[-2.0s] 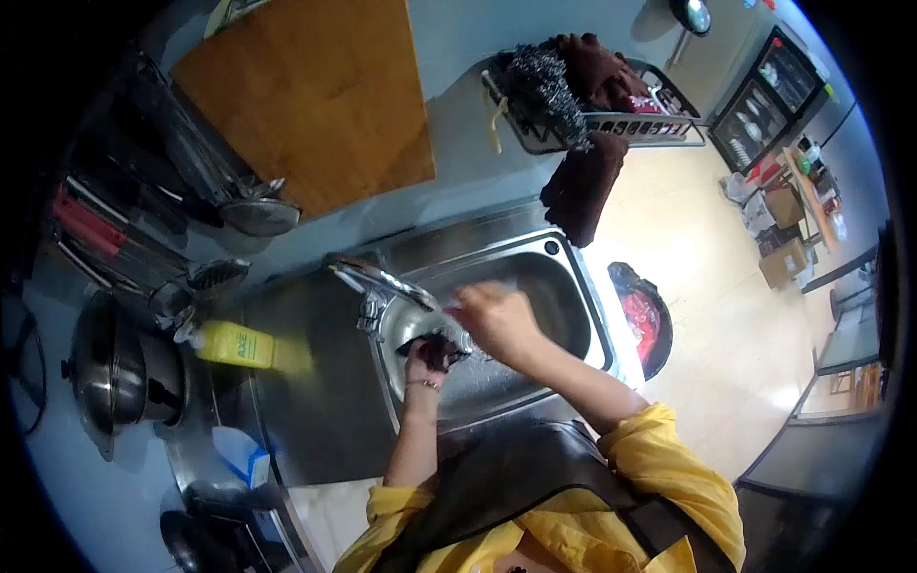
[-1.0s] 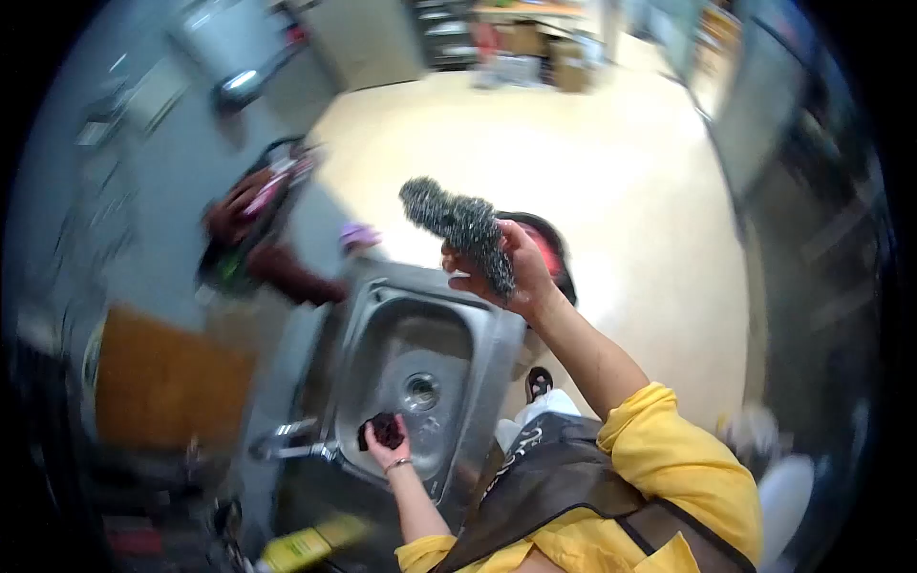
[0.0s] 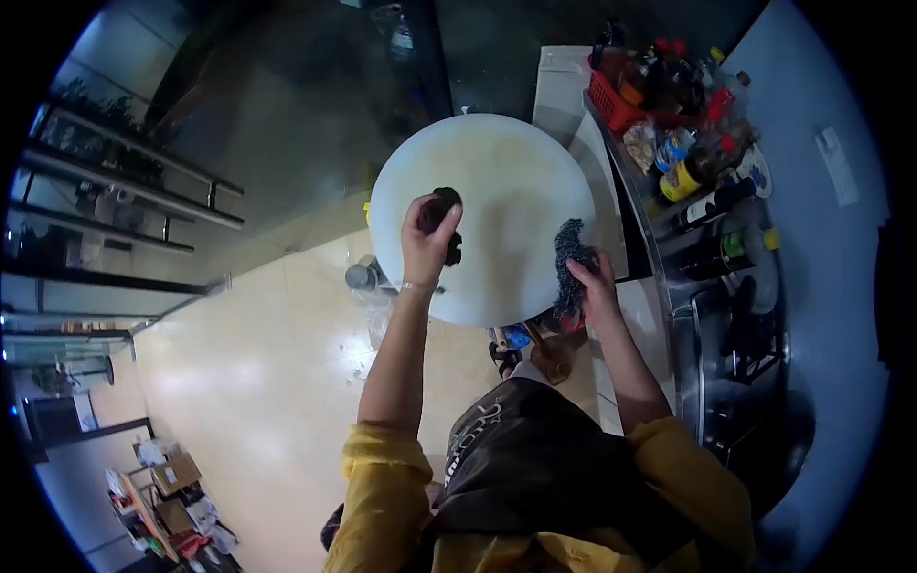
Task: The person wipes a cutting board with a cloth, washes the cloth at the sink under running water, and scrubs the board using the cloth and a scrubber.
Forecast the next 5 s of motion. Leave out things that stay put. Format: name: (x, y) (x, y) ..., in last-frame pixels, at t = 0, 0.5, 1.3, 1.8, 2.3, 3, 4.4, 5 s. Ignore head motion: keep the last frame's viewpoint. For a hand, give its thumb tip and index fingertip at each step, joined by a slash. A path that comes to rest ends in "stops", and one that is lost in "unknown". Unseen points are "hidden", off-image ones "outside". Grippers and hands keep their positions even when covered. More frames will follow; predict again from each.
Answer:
dark brown cloth: (443, 221) (492, 135) (432, 219) (430, 221) (431, 222) (463, 127) (446, 135) (447, 134)
gray steel wool scrubber: (572, 266) (558, 260) (561, 203) (547, 198) (530, 175) (469, 168) (461, 164) (526, 147)
left hand: (457, 212)/(442, 196) (507, 136)/(496, 130) (441, 245)/(440, 214) (436, 250)/(440, 213) (434, 246)/(441, 217) (468, 125)/(466, 115) (454, 141)/(457, 122) (452, 135)/(454, 117)
right hand: (571, 261)/(578, 248) (551, 255)/(565, 247) (555, 210)/(561, 200) (540, 192)/(540, 186) (522, 168)/(524, 165) (476, 169)/(477, 165) (456, 161)/(463, 163) (524, 160)/(530, 164)

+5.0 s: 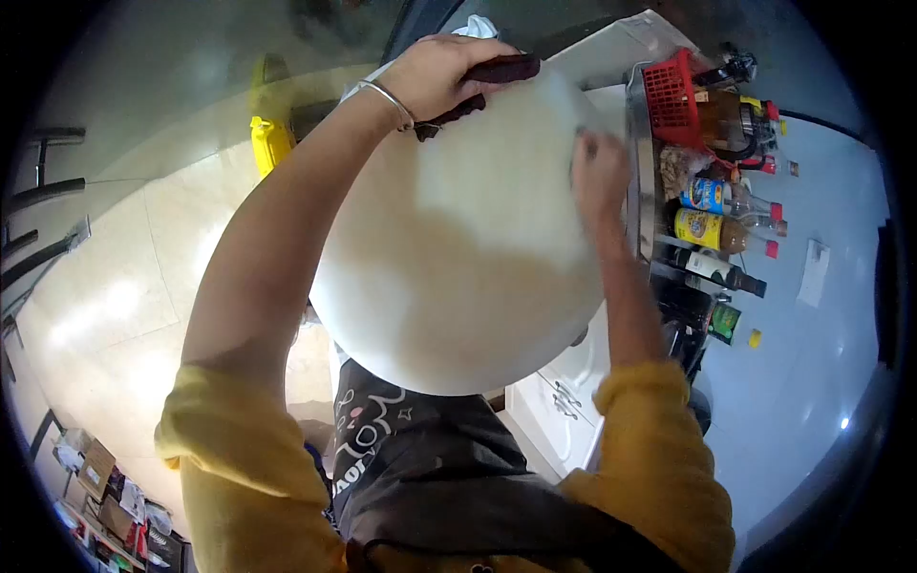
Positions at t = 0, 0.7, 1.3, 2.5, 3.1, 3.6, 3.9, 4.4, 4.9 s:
dark brown cloth: (484, 79) (480, 80) (360, 114) (356, 140) (364, 132) (369, 125) (384, 118) stops
gray steel wool scrubber: (580, 138) (434, 282) (423, 216) (352, 229) (393, 343) (351, 287) (328, 332) (312, 270) (329, 286)
left hand: (493, 85)/(512, 54) (496, 77)/(514, 48) (368, 103)/(384, 59) (353, 142)/(370, 108) (352, 137)/(370, 99) (363, 128)/(372, 90) (387, 127)/(397, 93) (386, 125)/(393, 93) (383, 127)/(390, 91)
right hand: (575, 159)/(578, 165) (445, 280)/(445, 275) (424, 228)/(430, 222) (354, 236)/(362, 241) (379, 304)/(388, 312) (350, 286)/(357, 292) (323, 311)/(329, 312) (307, 265)/(316, 273) (317, 277)/(323, 280)

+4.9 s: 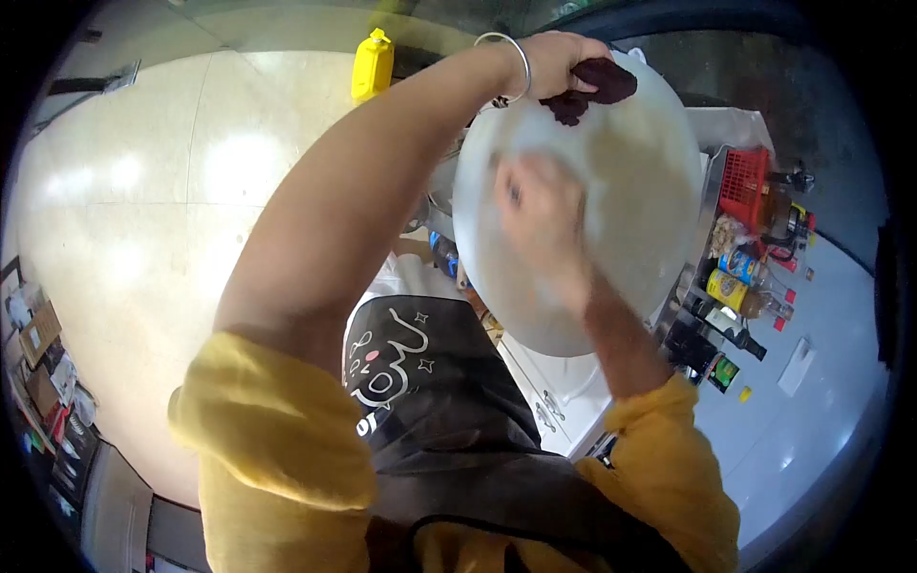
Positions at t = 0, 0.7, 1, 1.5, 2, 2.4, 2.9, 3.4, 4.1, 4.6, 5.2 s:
dark brown cloth: (593, 86) (568, 117) (574, 273) (582, 198) (577, 188) (576, 190) (575, 185) (573, 175) (572, 183) (571, 178) (568, 308)
gray steel wool scrubber: (509, 183) (567, 270) (616, 303) (548, 328) (513, 302) (476, 275) (508, 324) (519, 334) (519, 335) (482, 272) (627, 321)
left hand: (595, 90)/(610, 69) (550, 115)/(588, 95) (552, 283)/(578, 258) (566, 223)/(603, 207) (586, 204)/(605, 183) (587, 200)/(604, 181) (586, 198)/(601, 176) (587, 187)/(600, 162) (587, 193)/(601, 167) (584, 189)/(599, 160) (553, 327)/(570, 316)
right hand: (499, 170)/(507, 174) (554, 253)/(558, 251) (616, 271)/(620, 271) (542, 323)/(546, 324) (487, 280)/(489, 267) (482, 273)/(486, 272) (500, 315)/(502, 312) (506, 321)/(512, 322) (506, 313)/(512, 315) (481, 275)/(487, 281) (641, 293)/(642, 290)

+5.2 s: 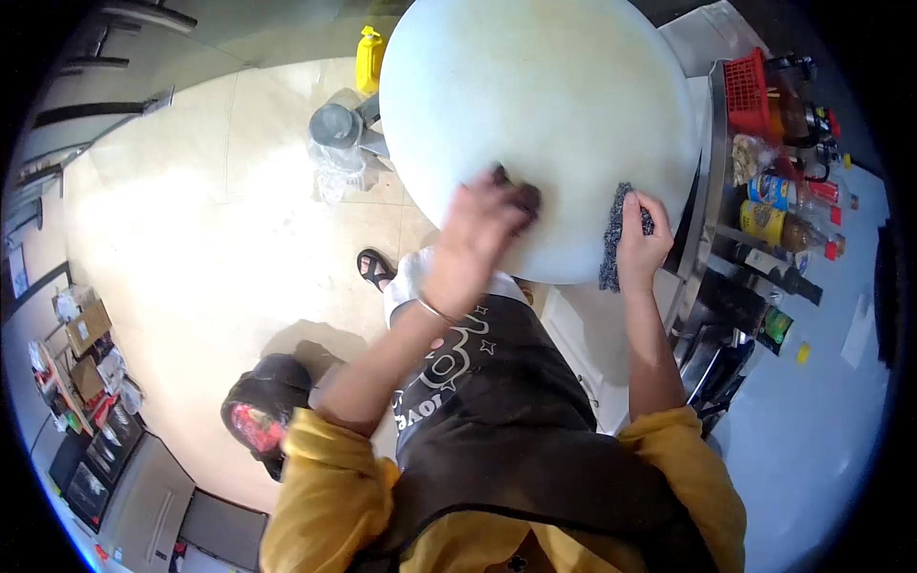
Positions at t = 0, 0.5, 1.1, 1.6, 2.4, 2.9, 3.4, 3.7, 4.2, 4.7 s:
dark brown cloth: (516, 201) (514, 84) (497, 96) (523, 105) (513, 98) (514, 96) (514, 96) (512, 94) (516, 100) (563, 242)
gray steel wool scrubber: (620, 235) (642, 202) (623, 252) (535, 265) (591, 336) (585, 283) (538, 283) (527, 265) (555, 333) (571, 378)
left hand: (505, 227)/(518, 209) (529, 114)/(541, 79) (497, 120)/(526, 76) (530, 131)/(563, 98) (511, 122)/(544, 90) (515, 122)/(548, 90) (517, 124)/(550, 92) (514, 121)/(547, 90) (515, 122)/(548, 92) (557, 262)/(584, 256)
right hand: (630, 196)/(632, 195) (641, 204)/(646, 193) (602, 267)/(599, 262) (556, 280)/(558, 282) (589, 307)/(590, 311) (574, 277)/(575, 279) (540, 284)/(544, 287) (529, 278)/(533, 280) (530, 304)/(536, 306) (587, 358)/(589, 361)

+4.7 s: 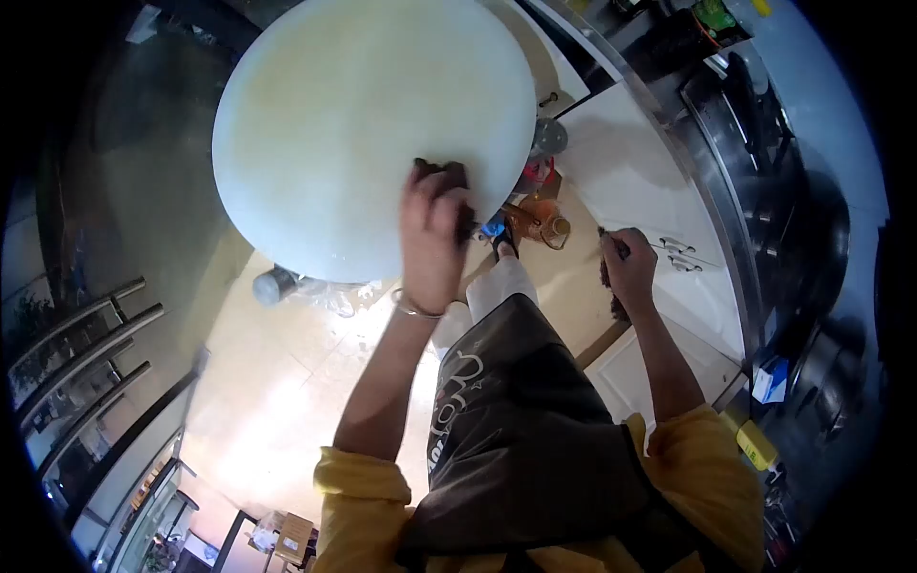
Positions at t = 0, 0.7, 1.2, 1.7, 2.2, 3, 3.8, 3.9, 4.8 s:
dark brown cloth: (451, 193) (341, 83) (325, 93) stops
gray steel wool scrubber: (613, 269) (507, 84) (512, 151) (519, 84) (512, 170) (560, 94) (525, 102) (484, 39) outside
left hand: (460, 214)/(462, 189) (356, 99)/(336, 62) (346, 175)/(315, 131) (345, 173)/(315, 130) (345, 174)/(315, 132) (342, 177)/(313, 134) stops
right hand: (608, 239)/(613, 239) (521, 99)/(519, 95) (525, 140)/(523, 141) (526, 109)/(527, 109) (527, 152)/(522, 152) (533, 65)/(540, 59) (521, 86)/(527, 84) (495, 40)/(501, 39) (455, 2)/(460, 2)

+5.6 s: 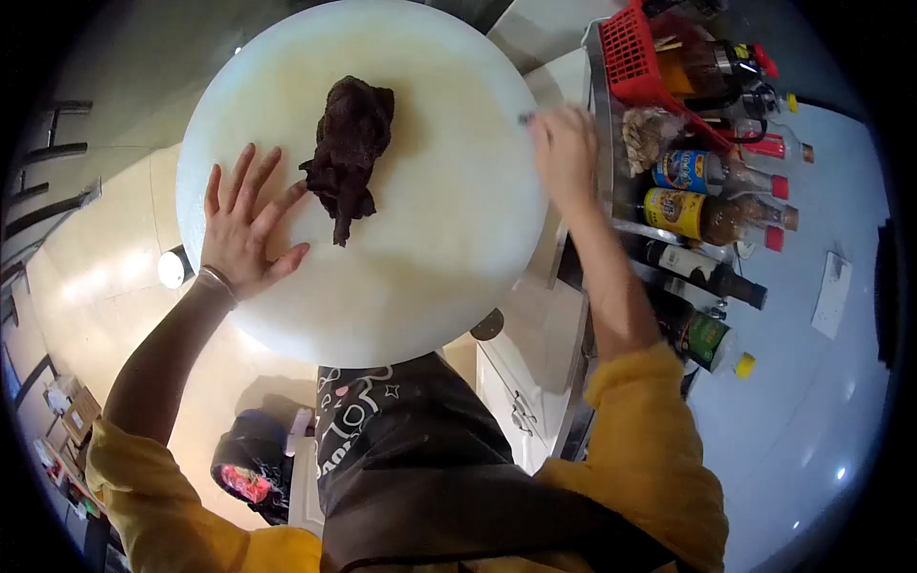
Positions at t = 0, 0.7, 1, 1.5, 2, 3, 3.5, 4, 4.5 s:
gray steel wool scrubber: (526, 119) (536, 181) (536, 160) (538, 160) (530, 126) (499, 90) (423, 40) (363, 22) (295, 23)
right hand: (539, 131)/(540, 132) (544, 168)/(548, 172) (542, 152)/(543, 152) (540, 141)/(544, 142) (530, 103)/(532, 104) (502, 88)/(497, 83) (430, 34)/(432, 34) (380, 21)/(385, 17) (320, 16)/(320, 11)

